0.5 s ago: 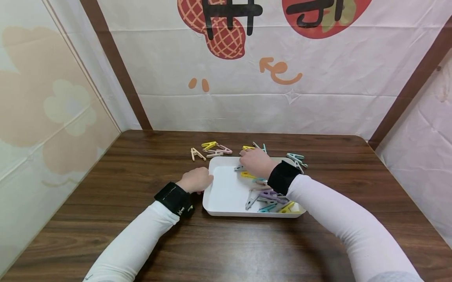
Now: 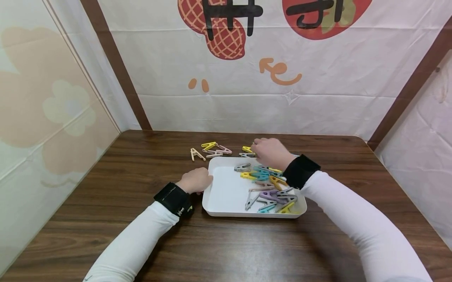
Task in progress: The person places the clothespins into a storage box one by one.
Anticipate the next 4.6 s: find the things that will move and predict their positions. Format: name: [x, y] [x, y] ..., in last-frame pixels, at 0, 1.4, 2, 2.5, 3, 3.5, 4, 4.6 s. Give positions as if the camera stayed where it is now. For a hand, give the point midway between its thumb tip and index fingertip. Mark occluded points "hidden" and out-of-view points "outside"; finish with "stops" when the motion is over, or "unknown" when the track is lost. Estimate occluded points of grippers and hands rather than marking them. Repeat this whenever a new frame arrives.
mint green clothespin: hidden [294, 157] [295, 157] [296, 150] [289, 145] [260, 163] [246, 187] [244, 188]
right hand: [247, 156] [289, 159] [289, 160] [291, 153] [283, 148] [252, 167] [241, 187] [239, 189]

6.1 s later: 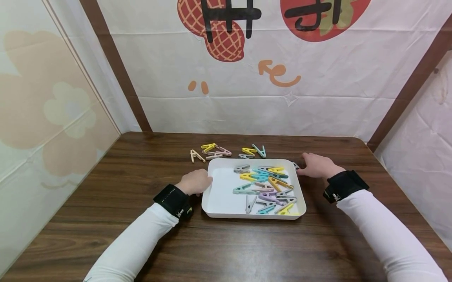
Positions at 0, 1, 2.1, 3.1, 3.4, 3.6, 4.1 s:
gray clothespin: [297, 166] [297, 166] [297, 154] [248, 184] [235, 197] [232, 202] [238, 204]
right hand: [290, 163] [290, 171] [291, 158] [243, 185] [231, 197] [228, 201] [233, 201]

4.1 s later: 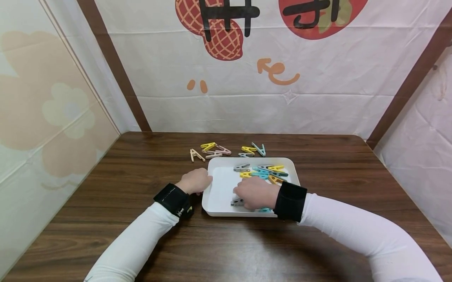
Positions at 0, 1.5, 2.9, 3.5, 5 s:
left hand: [199, 180] [199, 180] [200, 180] [187, 161] [182, 159]
right hand: [233, 200] [287, 170] [283, 182] stops

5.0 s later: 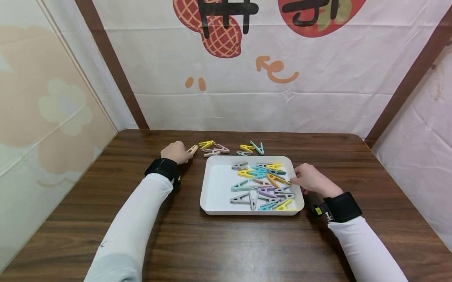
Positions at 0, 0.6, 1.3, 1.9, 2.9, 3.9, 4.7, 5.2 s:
peach clothespin: [192, 150] [216, 145] [222, 165] stops
yellow clothespin: [206, 144] [206, 144] [206, 144] [206, 144] [206, 144] [206, 137] [223, 157] [224, 176]
left hand: [180, 157] [202, 149] [206, 169] [206, 171] [191, 140] [195, 139] [210, 160] [213, 179]

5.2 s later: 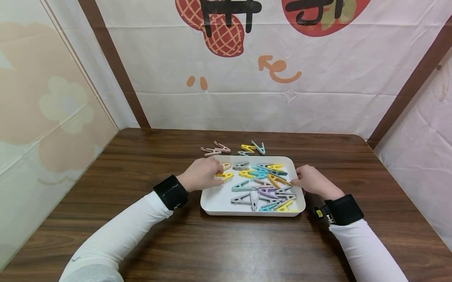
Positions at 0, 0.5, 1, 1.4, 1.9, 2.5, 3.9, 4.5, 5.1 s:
pale beige-pink clothespin: [213, 151] [213, 151] [213, 151] [213, 151] [213, 151] [214, 151] [222, 167] [225, 184] [226, 183]
left hand: [213, 178] [209, 179] [207, 179] [210, 169] [201, 148] [202, 152] [214, 170] [210, 187] [211, 188]

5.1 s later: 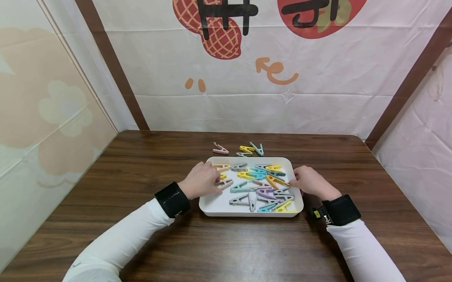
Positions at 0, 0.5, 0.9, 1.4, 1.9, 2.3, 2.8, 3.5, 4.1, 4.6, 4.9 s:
pink clothespin: [221, 149] [221, 149] [221, 149] [221, 149] [222, 150] [222, 150] [219, 146] [223, 155] [227, 183] [224, 194] [224, 196]
left hand: [210, 189] [212, 184] [210, 156] [208, 144] [212, 151] [209, 151] [206, 149] [209, 160] [212, 186] [210, 196] [209, 197]

